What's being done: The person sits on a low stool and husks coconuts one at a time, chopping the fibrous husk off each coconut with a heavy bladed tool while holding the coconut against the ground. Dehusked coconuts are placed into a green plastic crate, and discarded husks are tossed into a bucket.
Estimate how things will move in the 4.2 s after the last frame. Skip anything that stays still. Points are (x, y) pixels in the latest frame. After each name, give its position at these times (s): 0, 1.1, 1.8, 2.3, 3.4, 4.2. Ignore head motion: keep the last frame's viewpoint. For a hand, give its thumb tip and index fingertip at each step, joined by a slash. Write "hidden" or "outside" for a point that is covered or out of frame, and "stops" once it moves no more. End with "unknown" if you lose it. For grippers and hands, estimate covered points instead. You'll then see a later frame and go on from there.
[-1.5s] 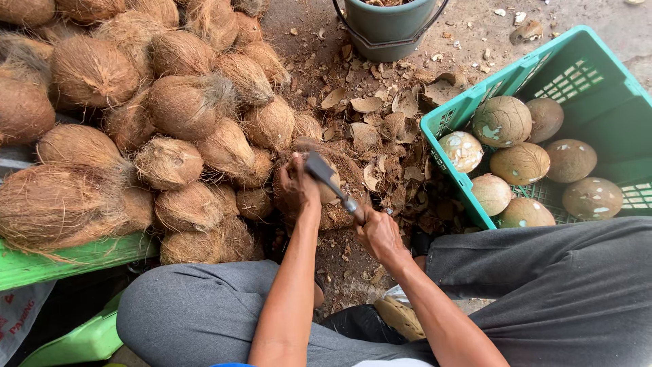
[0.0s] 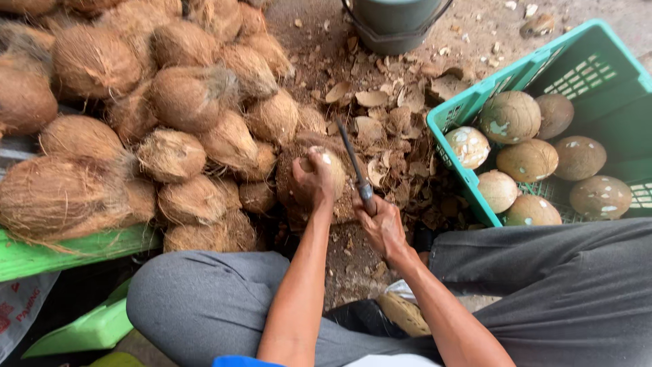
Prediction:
cleaver with wooden handle: (362, 183) (369, 170) (353, 184) (362, 175) (359, 186) (361, 185)
smooth peeled coconut with white spots: (322, 174) (319, 177) (318, 177) (320, 181) (308, 176) (322, 180)
left hand: (314, 154)/(312, 164) (317, 158)/(310, 151) (317, 155)/(312, 154) (312, 164)/(297, 163) (320, 166)/(285, 162) (324, 164)/(290, 162)

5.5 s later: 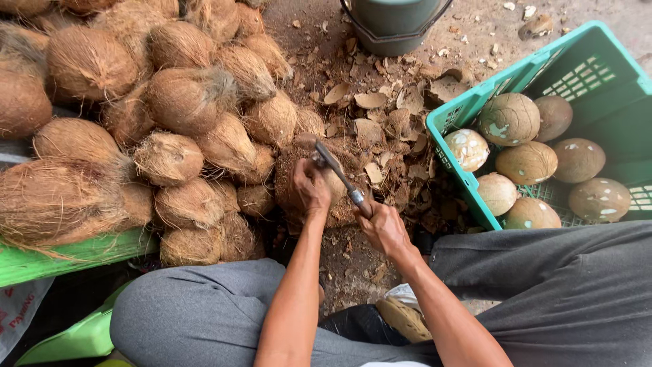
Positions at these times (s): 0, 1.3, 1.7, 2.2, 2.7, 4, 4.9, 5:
cleaver with wooden handle: (349, 189) (357, 183) (357, 182) (364, 175) (351, 191) (363, 184) (351, 192) (350, 195)
left hand: (315, 162)/(314, 176) (311, 163)/(311, 174) (307, 163)/(302, 160) (309, 166)/(309, 166) (311, 162)/(308, 152) (317, 162)/(305, 159) (307, 162)/(297, 164) (312, 160)/(304, 161)
right hand: (360, 209)/(363, 221) (357, 198)/(369, 216) (352, 208)/(354, 217) (352, 200)/(354, 204) (352, 214)/(356, 225) (362, 212)/(358, 216) (350, 216)/(356, 225) (351, 220)/(350, 223)

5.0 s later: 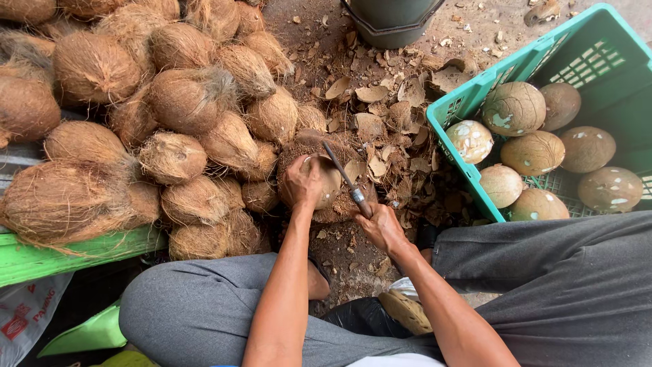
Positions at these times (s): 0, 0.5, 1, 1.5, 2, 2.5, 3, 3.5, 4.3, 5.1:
cleaver with wooden handle: (354, 190) (354, 189) (357, 188) (369, 173) (348, 185) (360, 177) (359, 183) (353, 188) (363, 185) (355, 175)
smooth peeled coconut with white spots: (317, 182) (318, 183) (318, 181) (315, 182) (317, 183) (315, 186) (315, 183) (317, 183) (317, 181) (294, 190)
left hand: (315, 156)/(308, 157) (321, 158)/(310, 157) (323, 157)/(312, 155) (333, 174)/(306, 157) (316, 159)/(303, 160) (327, 167)/(298, 165) (317, 163)/(303, 160) (310, 161)/(307, 165) (311, 160)/(309, 163) (279, 188)/(286, 170)
right hand: (354, 215)/(354, 218) (354, 212)/(355, 217) (355, 214)/(366, 225) (362, 200)/(375, 211) (349, 212)/(350, 214) (362, 205)/(365, 211) (354, 208)/(366, 219) (354, 213)/(356, 217) (367, 209)/(380, 213) (350, 203)/(362, 214)

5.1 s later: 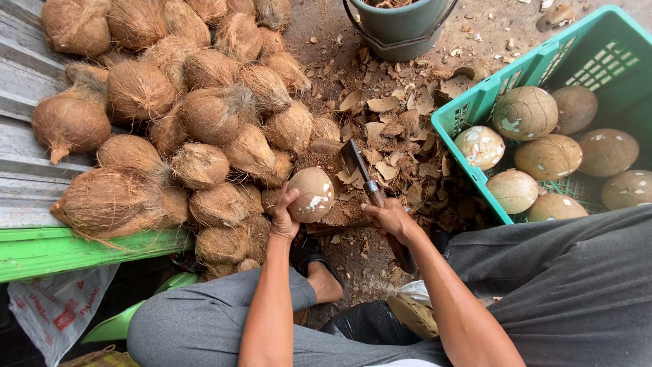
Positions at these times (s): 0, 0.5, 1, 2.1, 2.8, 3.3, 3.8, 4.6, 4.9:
cleaver with wooden handle: (368, 181) (364, 198) (348, 189) (338, 189) (425, 157) (361, 208) (375, 202) (386, 189) (389, 176)
smooth peeled coconut with white spots: (309, 195) (386, 158) (529, 177) hidden (601, 192) stops
large coconut with fibrous husk: (112, 202) (112, 202) (112, 202) (112, 202) (121, 194) (125, 193) (92, 184) (313, 189) (319, 185)
left hand: (295, 193)/(302, 178) (371, 155)/(381, 140) (552, 172)/(511, 156) (244, 211)/(242, 216) (114, 171)/(107, 216) (115, 173)/(95, 230) (74, 169)/(48, 200) (301, 168)/(285, 165) (297, 162)/(305, 184)
right hand: (363, 209)/(376, 220) (353, 209)/(361, 215) (338, 211)/(355, 223) (343, 214)/(357, 223) (413, 184)/(424, 194) (377, 232)/(381, 234) (388, 225)/(394, 223) (382, 212)/(395, 219) (386, 200)/(395, 207)

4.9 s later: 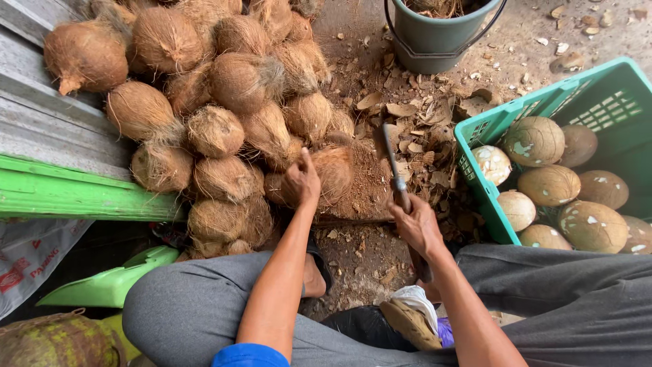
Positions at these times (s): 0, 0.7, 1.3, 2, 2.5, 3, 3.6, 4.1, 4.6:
cleaver with wooden handle: (397, 179) (421, 174) (393, 185) (383, 190) (406, 173) (385, 194) (439, 156) (396, 196) (408, 185)
large coconut with fibrous husk: (324, 177) (342, 178) (339, 176) (338, 177) (342, 183) (342, 183) (342, 184) (333, 185) (342, 184)
left hand: (304, 151)/(307, 175) (332, 152)/(330, 167) (328, 149)/(329, 163) (328, 150)/(331, 161) (320, 154)/(321, 174) (316, 153)/(317, 172) (318, 153)/(319, 173) (318, 153)/(315, 174) (324, 151)/(322, 172)
right hand: (391, 202)/(397, 210) (393, 197)/(392, 211) (383, 213)/(390, 221) (379, 215)/(383, 226) (385, 199)/(396, 213) (383, 222)/(389, 230) (406, 193)/(409, 204) (389, 228)/(406, 231) (388, 201)/(392, 215)

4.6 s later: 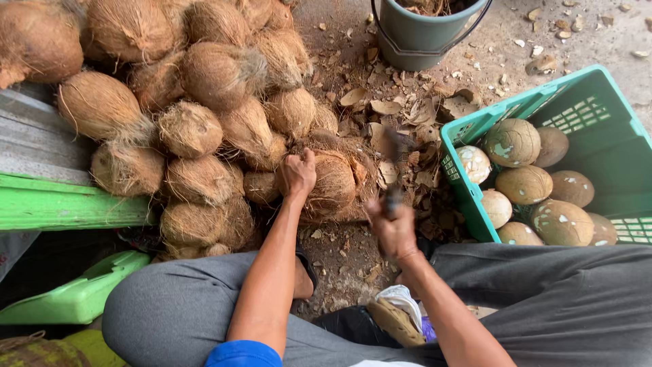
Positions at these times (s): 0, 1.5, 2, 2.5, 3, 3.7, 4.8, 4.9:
cleaver with wooden handle: (393, 186) (370, 186) (376, 182) (401, 167) (371, 177) (419, 159) (362, 195) (361, 195)
left hand: (306, 149)/(305, 170) (327, 165)/(312, 150) (303, 162)/(286, 157) (309, 166)/(289, 165) (338, 175)/(318, 147) (318, 167)/(303, 166) (317, 176)/(305, 168) (313, 168)/(300, 163)
right hand: (373, 202)/(378, 216) (359, 211)/(360, 216) (363, 212)/(367, 220) (374, 195)/(380, 211) (363, 204)/(363, 204) (387, 189)/(389, 208) (358, 226)/(361, 231) (360, 221)/(371, 229)

